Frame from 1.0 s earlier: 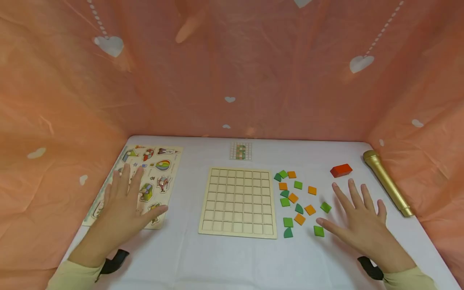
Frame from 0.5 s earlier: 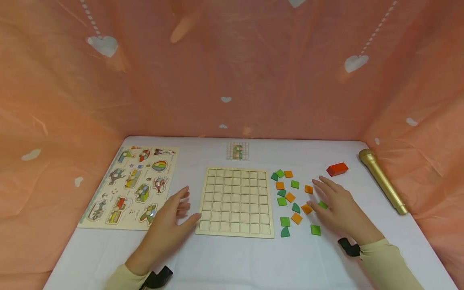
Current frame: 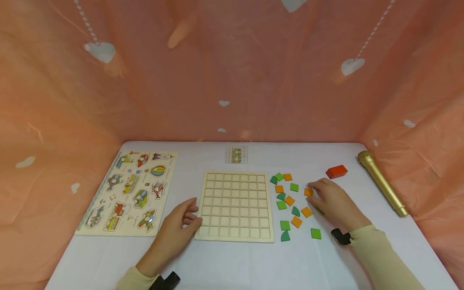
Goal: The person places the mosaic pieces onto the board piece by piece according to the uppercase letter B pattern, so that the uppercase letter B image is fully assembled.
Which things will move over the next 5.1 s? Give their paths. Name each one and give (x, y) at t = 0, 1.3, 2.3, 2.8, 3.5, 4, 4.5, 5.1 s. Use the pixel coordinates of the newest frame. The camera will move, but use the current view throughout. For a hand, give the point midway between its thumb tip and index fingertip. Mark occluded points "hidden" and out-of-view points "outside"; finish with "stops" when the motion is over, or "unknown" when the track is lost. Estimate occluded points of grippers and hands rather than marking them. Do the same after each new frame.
orange square tile: (308, 192) (265, 178) (227, 185) stops
left hand: (197, 209) (198, 215) stops
right hand: (305, 193) (264, 181) (226, 185) (224, 186) (271, 177) (291, 185) stops

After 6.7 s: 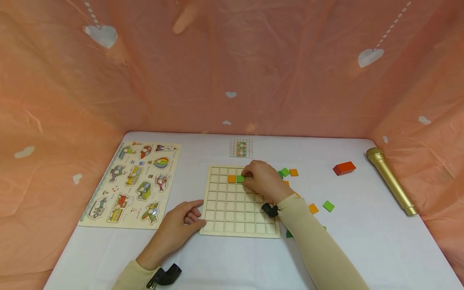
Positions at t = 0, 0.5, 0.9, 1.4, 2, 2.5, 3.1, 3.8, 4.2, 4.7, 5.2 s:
dark green quarter-circle tile: (301, 207) (301, 207) (301, 207) (301, 207) (301, 207) (301, 207) (302, 205) (304, 202) (278, 187) (250, 177) (249, 178)
right hand: (240, 180) (245, 178) (275, 178) (284, 179) (283, 181) (288, 188) (297, 206) (297, 204) (272, 191) (245, 181) (242, 181)

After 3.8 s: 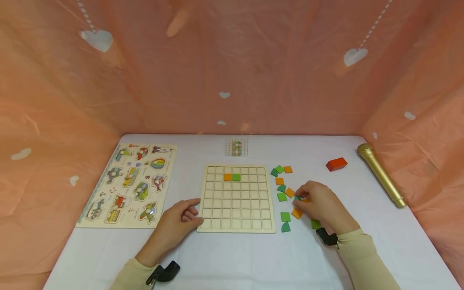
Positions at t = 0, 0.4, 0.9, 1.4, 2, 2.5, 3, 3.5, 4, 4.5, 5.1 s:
dark green quarter-circle tile: (298, 198) (273, 184) (246, 175) stops
right hand: (291, 200) (267, 188) (241, 179) (238, 179) (242, 179) (242, 179) (243, 179) (249, 177) (276, 172) (286, 167) (287, 172)

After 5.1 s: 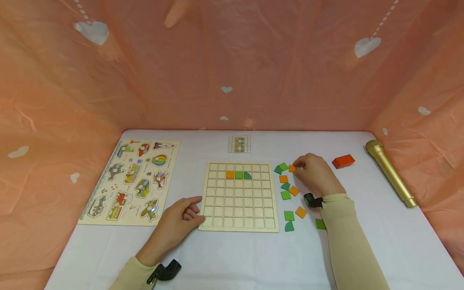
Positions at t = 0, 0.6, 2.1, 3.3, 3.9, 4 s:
orange square tile: (292, 168) (265, 174) (248, 183) stops
right hand: (291, 169) (264, 175) (247, 184) (290, 182) (297, 199) (295, 203)

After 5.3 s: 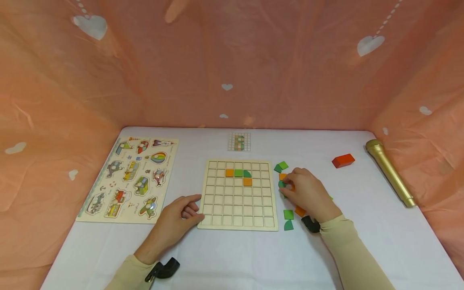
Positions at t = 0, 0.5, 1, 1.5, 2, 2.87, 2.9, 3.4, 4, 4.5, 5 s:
dark green quarter-circle tile: (282, 184) (282, 184) (280, 185) (263, 184) (248, 190) stops
right hand: (280, 188) (283, 187) (276, 188) (261, 186) (243, 193) (246, 190) (246, 190) (246, 190) (266, 175) (277, 181) (291, 197)

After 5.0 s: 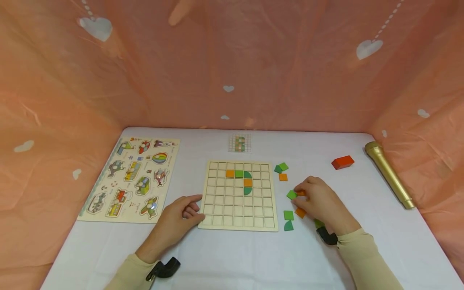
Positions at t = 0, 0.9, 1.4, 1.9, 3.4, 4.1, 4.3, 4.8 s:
light green square tile: (292, 195) (251, 187) (239, 191) stops
right hand: (291, 198) (252, 188) (238, 192) (238, 193) (243, 188) (282, 168) stops

